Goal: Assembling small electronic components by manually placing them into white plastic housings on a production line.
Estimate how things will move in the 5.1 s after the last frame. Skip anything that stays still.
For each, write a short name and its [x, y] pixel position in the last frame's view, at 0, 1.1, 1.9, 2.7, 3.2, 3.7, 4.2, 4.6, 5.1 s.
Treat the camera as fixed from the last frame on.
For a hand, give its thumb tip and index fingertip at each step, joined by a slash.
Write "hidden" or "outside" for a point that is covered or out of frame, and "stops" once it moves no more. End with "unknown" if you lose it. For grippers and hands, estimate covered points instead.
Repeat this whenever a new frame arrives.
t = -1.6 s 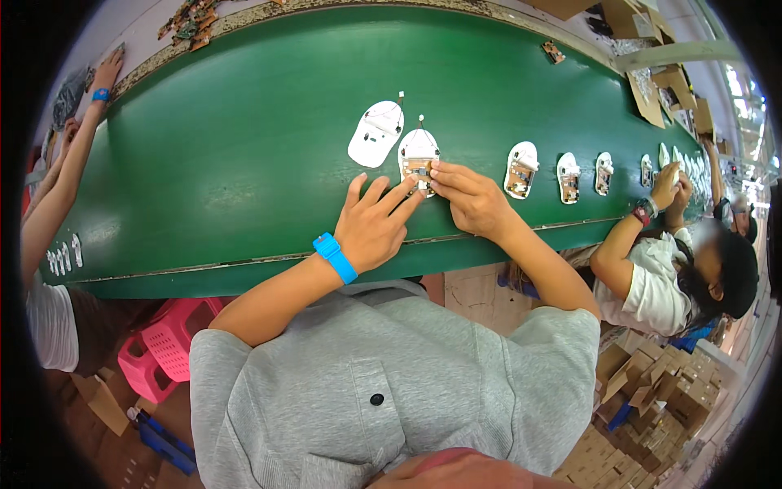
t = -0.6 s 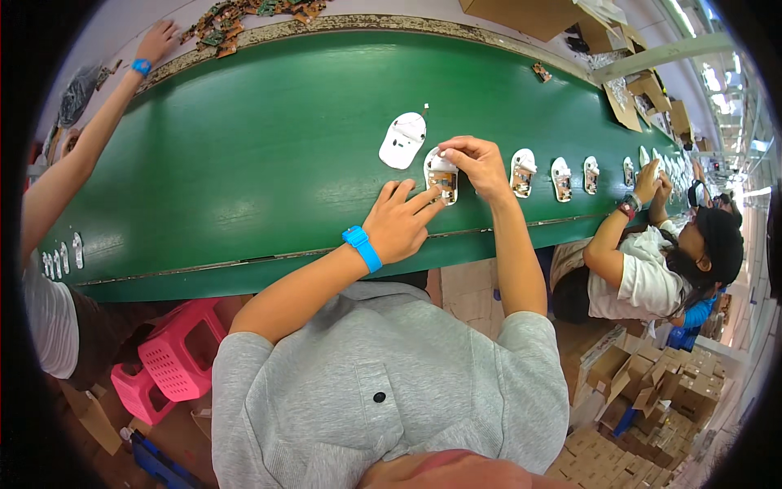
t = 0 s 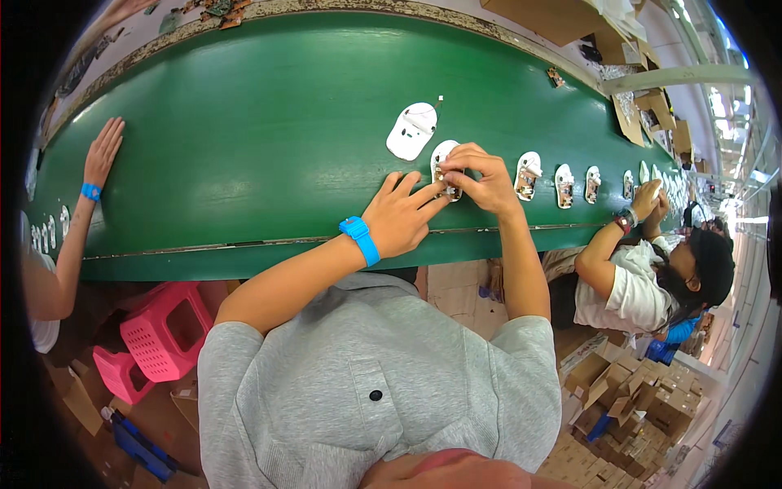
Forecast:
white mouse housing with circuit board: [446, 169] [446, 161] [445, 166] [470, 171] stops
white plastic mouse housing: [412, 131] [412, 131] [412, 131] [412, 131] [427, 130] [424, 130] [338, 159] [325, 171] [333, 172]
small brown circuit board: [555, 77] [555, 77] [555, 77] [552, 79] [550, 78] [550, 77] [539, 73] [432, 120] [378, 175]
left hand: [421, 217]/[449, 192] [428, 218]/[447, 194] [424, 218]/[447, 194] [434, 186]/[457, 161] [419, 138]/[427, 113] [416, 137]/[424, 114] [331, 163]/[328, 140] [305, 192]/[304, 177] [330, 179]/[328, 177]
right hand: [448, 176]/[441, 168] [450, 173]/[436, 151] [465, 158]/[459, 128] [535, 81]/[552, 76] [533, 80]/[549, 74] [536, 80]/[550, 74] [535, 77]/[539, 67] [443, 130]/[439, 107] [383, 194]/[380, 161]

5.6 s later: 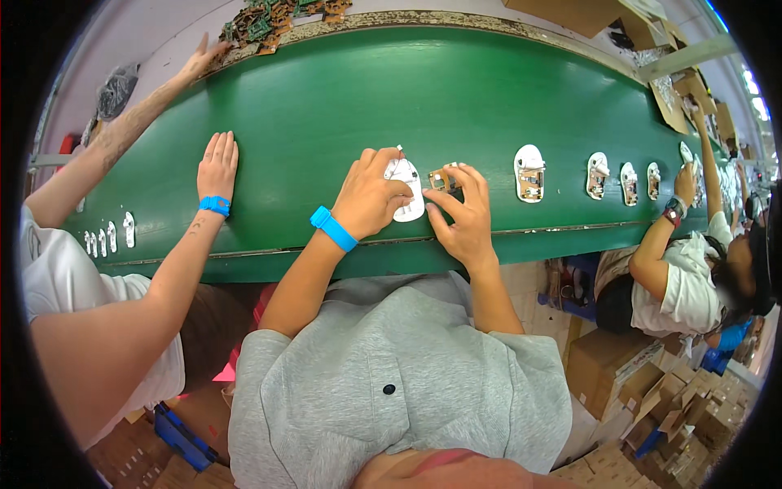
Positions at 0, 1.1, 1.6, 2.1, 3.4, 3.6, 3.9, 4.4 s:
small brown circuit board: [441, 181] [430, 177] [440, 179] [432, 184] [448, 189] [446, 189] [431, 190] [401, 198]
left hand: [404, 197]/[406, 193] [383, 218]/[381, 201] [409, 220]/[397, 188] [407, 222]/[396, 184] [422, 207]/[408, 215] [421, 205]/[406, 216] [394, 216]/[381, 224] [382, 225]/[381, 224]
right hand: [431, 208]/[427, 188] [442, 199]/[429, 184] [458, 194]/[464, 161] [455, 204]/[456, 177] [456, 213]/[465, 178] [457, 212]/[466, 178] [452, 211]/[451, 179] [437, 215]/[422, 194]

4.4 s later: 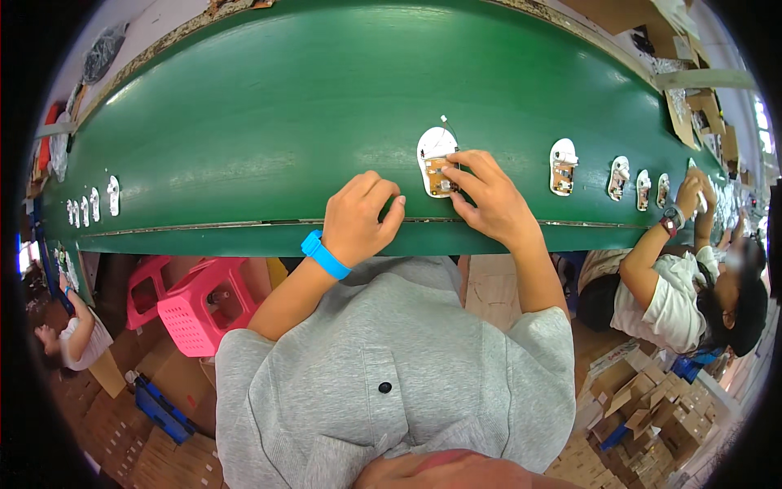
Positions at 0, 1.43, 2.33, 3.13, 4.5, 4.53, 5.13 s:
left hand: [393, 199]/[392, 199] [429, 219]/[429, 207] [430, 218]/[432, 205] [425, 212]/[433, 197] [414, 202]/[424, 197] [414, 202]/[425, 196] [404, 198]/[415, 189]
right hand: [455, 194]/[444, 170] [461, 191]/[446, 173] [459, 192]/[448, 174] [473, 188]/[459, 174] [470, 190]/[457, 177] [471, 189]/[457, 176] [470, 151]/[464, 133]

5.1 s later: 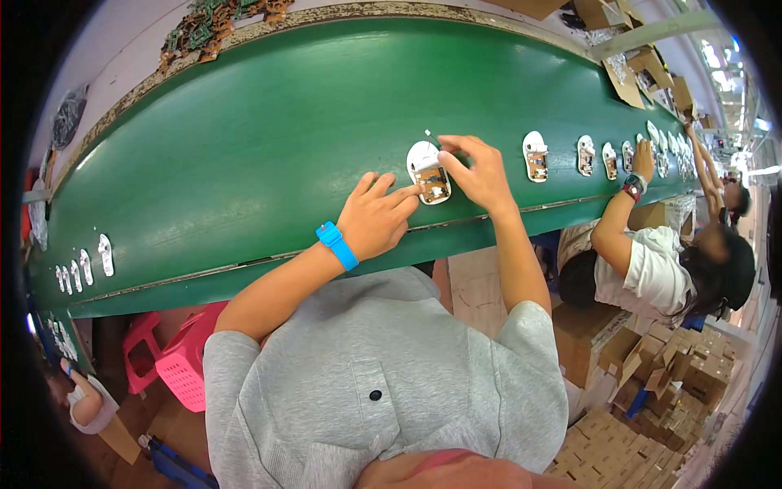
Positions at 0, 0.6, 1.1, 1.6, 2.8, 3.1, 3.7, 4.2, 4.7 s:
white plastic mouse housing: [428, 171] [431, 171] [434, 174] [433, 172] [438, 172] [438, 172] [461, 172] stops
small brown circuit board: [433, 183] [435, 182] [440, 183] [435, 185] [438, 181] [439, 182] [466, 182] stops
left hand: [398, 214]/[408, 203] [429, 223]/[442, 199] stops
right hand: [451, 160]/[443, 144] [438, 147]/[434, 141] [440, 171]/[436, 164] [437, 181]/[429, 178] [442, 177]/[427, 168] [440, 177]/[423, 167] [482, 224]/[484, 225] [346, 219]/[373, 232] [303, 234]/[282, 202]

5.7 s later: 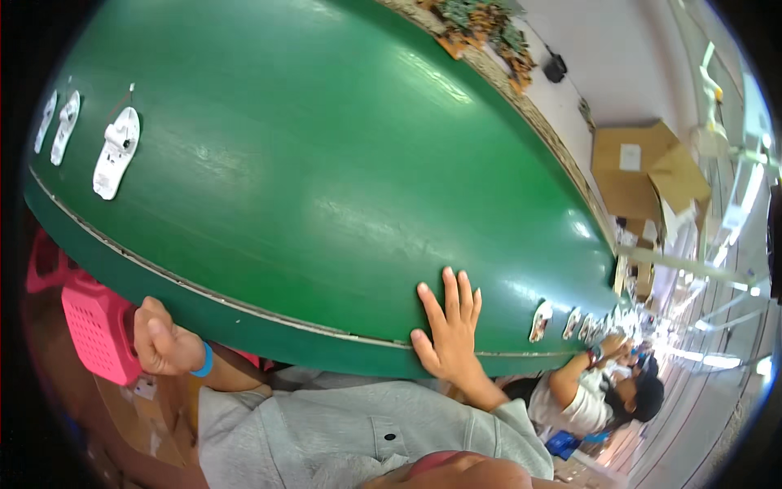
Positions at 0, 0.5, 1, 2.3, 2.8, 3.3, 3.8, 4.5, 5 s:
white plastic mouse housing: [116, 153] [131, 132] [189, 105] [234, 77] [225, 97] [255, 169] [284, 220] [321, 243] [369, 263]
small brown circuit board: hidden hidden [438, 68] [433, 102] [433, 126] [430, 236] [446, 271] [447, 268] [460, 272]
left hand: [156, 313]/[167, 323] [144, 164]/[108, 126] [190, 126]/[172, 90] [233, 97]/[220, 69] [230, 112]/[216, 84] [255, 189]/[243, 139] [270, 248]/[260, 212] [314, 280]/[308, 244] [340, 282]/[352, 267]
right hand: [410, 332]/[421, 284] [458, 62]/[464, 36] [441, 87]/[435, 78] [432, 137]/[428, 111] [438, 158]/[429, 130] [441, 252]/[445, 246] [452, 286]/[457, 270] [449, 276]/[461, 250] [448, 293]/[469, 257]

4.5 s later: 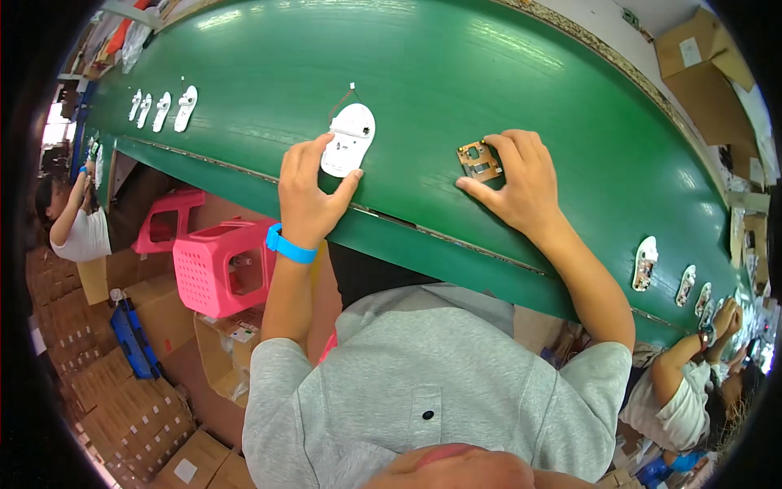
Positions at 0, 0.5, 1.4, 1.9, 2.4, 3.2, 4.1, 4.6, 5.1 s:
white plastic mouse housing: [348, 139] [389, 151] [397, 152] [399, 154] [403, 152] [457, 150] [436, 150] [439, 154] [452, 158]
small brown circuit board: [479, 161] [501, 157] [502, 165] [504, 165] [528, 162] [528, 162] [528, 162] [528, 162] [538, 178]
left hand: [351, 175]/[335, 138] [368, 171]/[373, 154] [392, 173]/[376, 182] [400, 178]/[378, 187] [397, 186]/[382, 127] [451, 171]/[450, 113] [427, 179]/[436, 150] [429, 185]/[437, 163] [441, 189]/[441, 157]
right hand: [488, 174]/[487, 139] [486, 189]/[492, 141] [489, 191]/[497, 141] [493, 192]/[498, 146] [416, 181]/[436, 178] [476, 165]/[486, 166] [470, 177]/[466, 162] [476, 187]/[465, 169] [537, 184]/[539, 154]

